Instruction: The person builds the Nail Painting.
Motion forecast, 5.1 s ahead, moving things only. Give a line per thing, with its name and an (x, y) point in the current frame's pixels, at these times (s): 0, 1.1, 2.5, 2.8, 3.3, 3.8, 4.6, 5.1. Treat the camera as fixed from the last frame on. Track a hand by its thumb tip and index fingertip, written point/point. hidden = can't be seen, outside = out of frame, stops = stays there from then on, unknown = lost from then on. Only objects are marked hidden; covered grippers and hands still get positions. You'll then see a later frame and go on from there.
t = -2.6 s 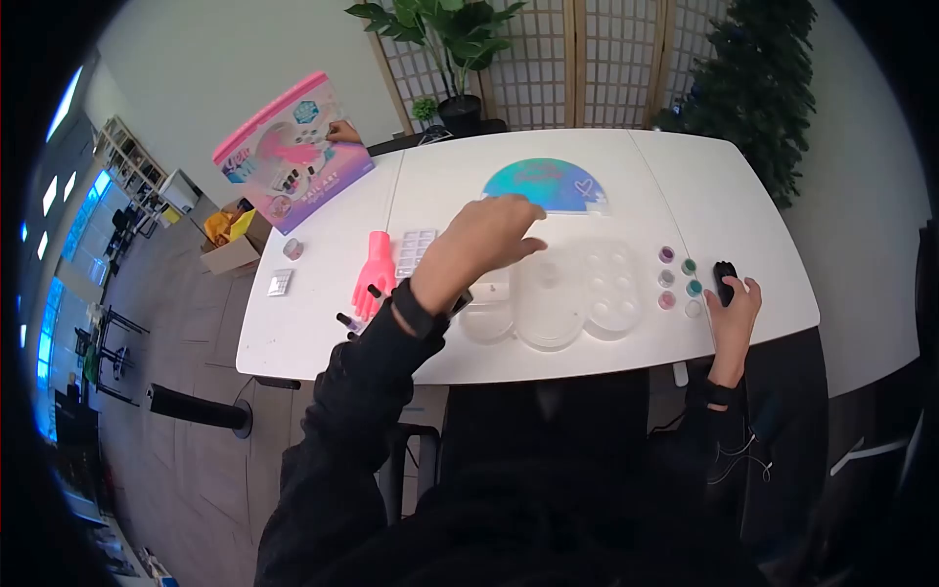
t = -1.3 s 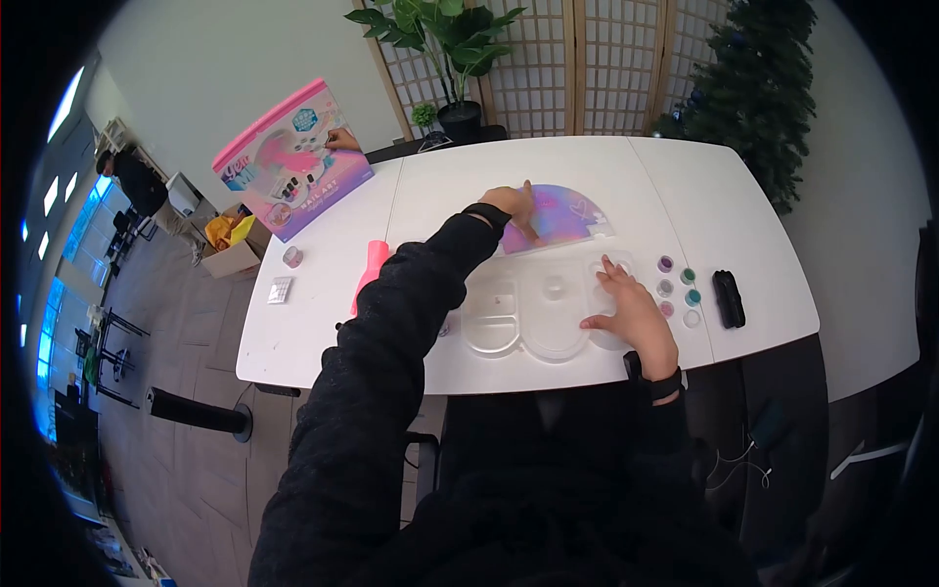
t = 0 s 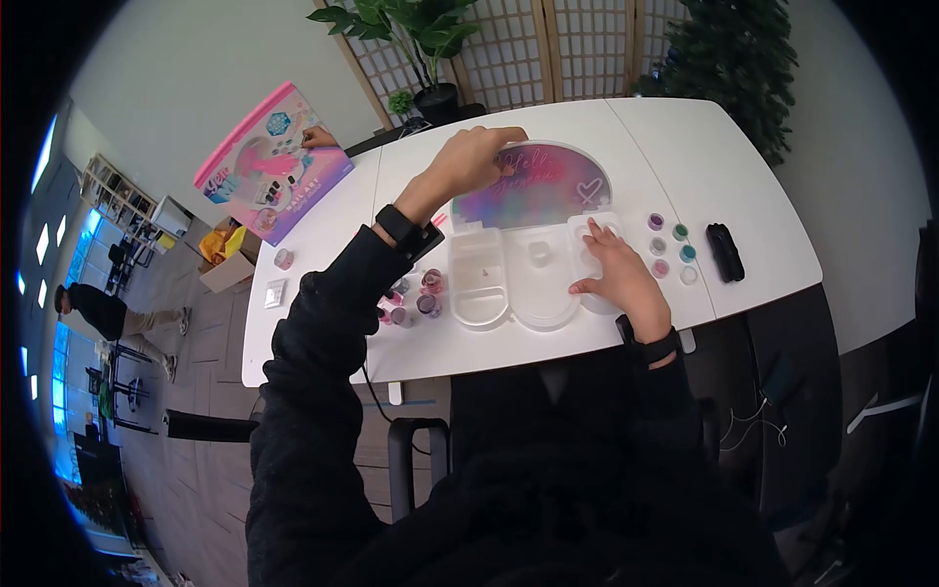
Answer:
pink practice hand: (387, 298) (387, 298) (528, 250) (539, 254) stops
left hand: (504, 166)/(520, 139) (455, 173)/(461, 150) (522, 227)/(506, 193) (534, 230)/(515, 204) (535, 238)/(510, 214) (507, 234)/(496, 223) (413, 248)/(392, 221) (394, 219)/(390, 200)

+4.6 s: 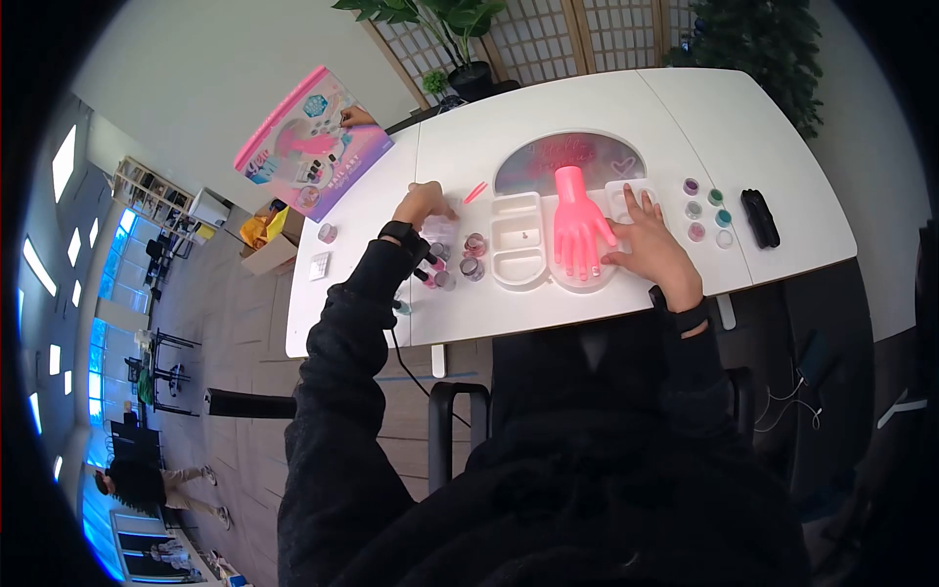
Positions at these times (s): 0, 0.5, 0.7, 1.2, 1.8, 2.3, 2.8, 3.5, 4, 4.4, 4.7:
clear case of false nails: (439, 225) (435, 201) (439, 168) (494, 182) (511, 187) stops
pink tweezers: (475, 192) (475, 192) (475, 192) (475, 192) hidden hidden (460, 166) (526, 199) hidden hidden hidden
left hand: (454, 217)/(433, 192) (434, 189)/(430, 171) (424, 155)/(420, 143) (468, 170)/(468, 159) (491, 172)/(484, 166) (487, 206)/(476, 196) (461, 175)/(454, 172) (523, 201)/(519, 198) (524, 216)/(528, 206) (513, 231)/(518, 210) (511, 230)/(519, 207)

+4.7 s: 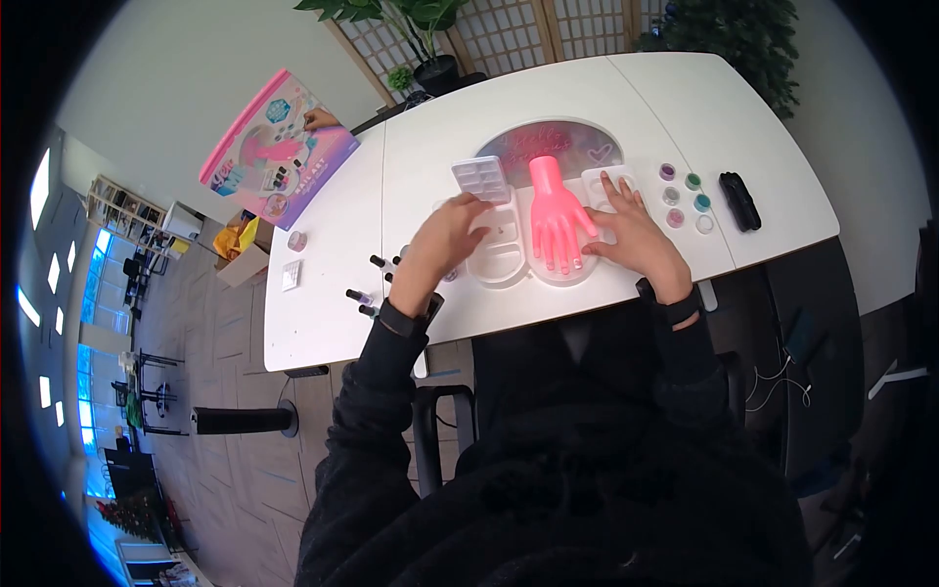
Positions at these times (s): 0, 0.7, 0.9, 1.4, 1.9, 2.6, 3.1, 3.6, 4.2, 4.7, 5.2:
small jar of pink beads: hidden (442, 243) (441, 246) (443, 247) (448, 244) (448, 242) (447, 242) (445, 245) (448, 231) (479, 232) (490, 231)
left hand: (483, 227)/(490, 203) (446, 248)/(450, 235) (444, 245)/(449, 234) (439, 243)/(450, 235) (440, 243)/(453, 229) (452, 244)/(444, 239) (453, 242)/(446, 240) (452, 243)/(451, 234) (446, 228)/(448, 216) (481, 229)/(485, 220) (483, 230)/(495, 220)

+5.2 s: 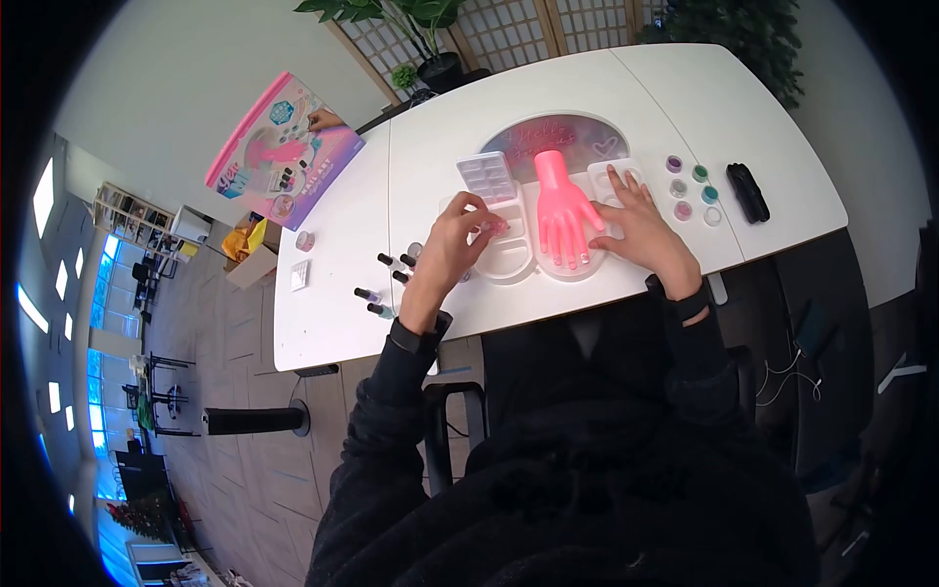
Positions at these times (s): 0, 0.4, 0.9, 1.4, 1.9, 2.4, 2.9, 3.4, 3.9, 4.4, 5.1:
small jar of purple beads: (465, 274) (465, 274) (465, 274) (471, 222) (509, 214) (507, 227) stops
small jar of teal beads: (415, 249) (415, 249) (415, 249) (415, 249) (415, 249) (415, 249) (415, 249) (415, 249) (419, 250) (460, 228) (488, 231)
left hand: (490, 226)/(502, 216) (485, 230)/(487, 220) (456, 262)/(457, 244) (476, 227)/(476, 205) (504, 219)/(502, 200) (495, 226)/(493, 216) (494, 226)/(494, 216) (498, 238)/(504, 227) (423, 251)/(418, 233) (460, 232)/(457, 215) (484, 234)/(487, 219)

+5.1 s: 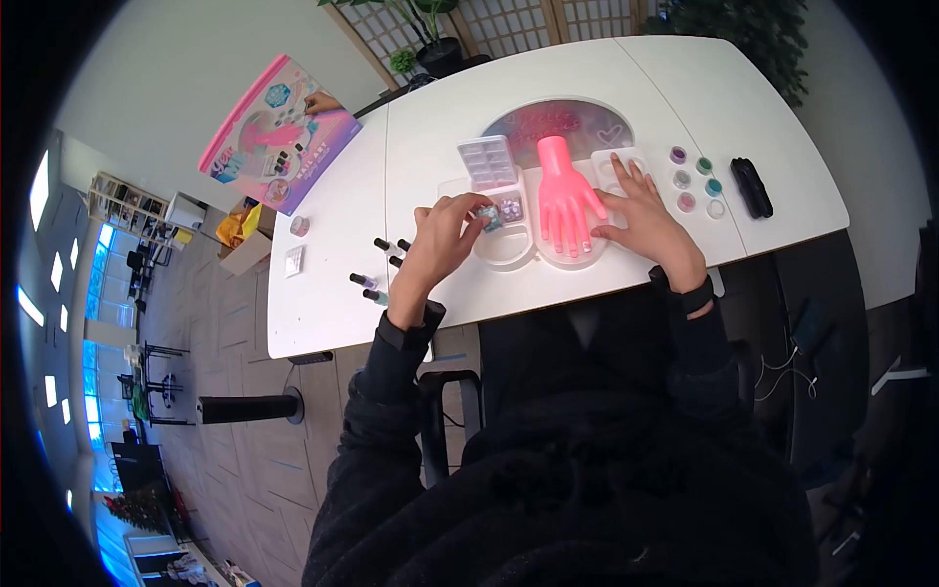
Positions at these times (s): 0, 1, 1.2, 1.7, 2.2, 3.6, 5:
small jar of white beads: hidden hidden hidden hidden (430, 266) (509, 218) (508, 221)
left hand: (484, 220)/(488, 205) (484, 217)/(489, 212) (483, 214)/(484, 209) (457, 212)/(460, 196) (421, 265)/(432, 247) (507, 219)/(512, 206) (490, 217)/(497, 208)

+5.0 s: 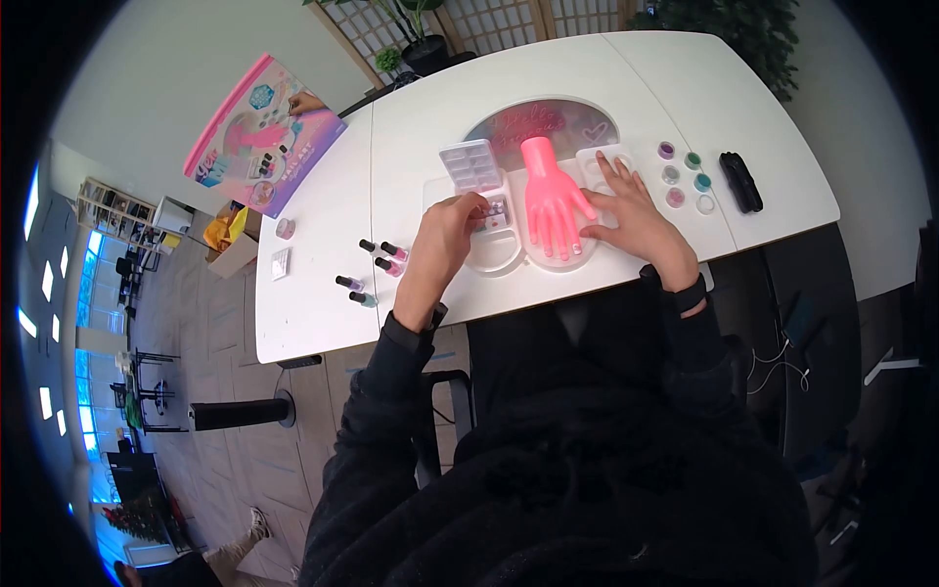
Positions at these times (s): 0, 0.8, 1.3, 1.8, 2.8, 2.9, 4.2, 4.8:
clear flat plastic lid: (437, 192) (437, 192) (437, 192) (437, 192) (437, 192) (437, 192) (485, 214) (486, 212)
left hand: (476, 217)/(483, 208) (465, 219)/(474, 214) (476, 223)/(476, 214) (486, 213)/(487, 212) (428, 202)/(430, 178) (438, 218)/(443, 185) (467, 230)/(483, 201) (471, 233)/(474, 184)

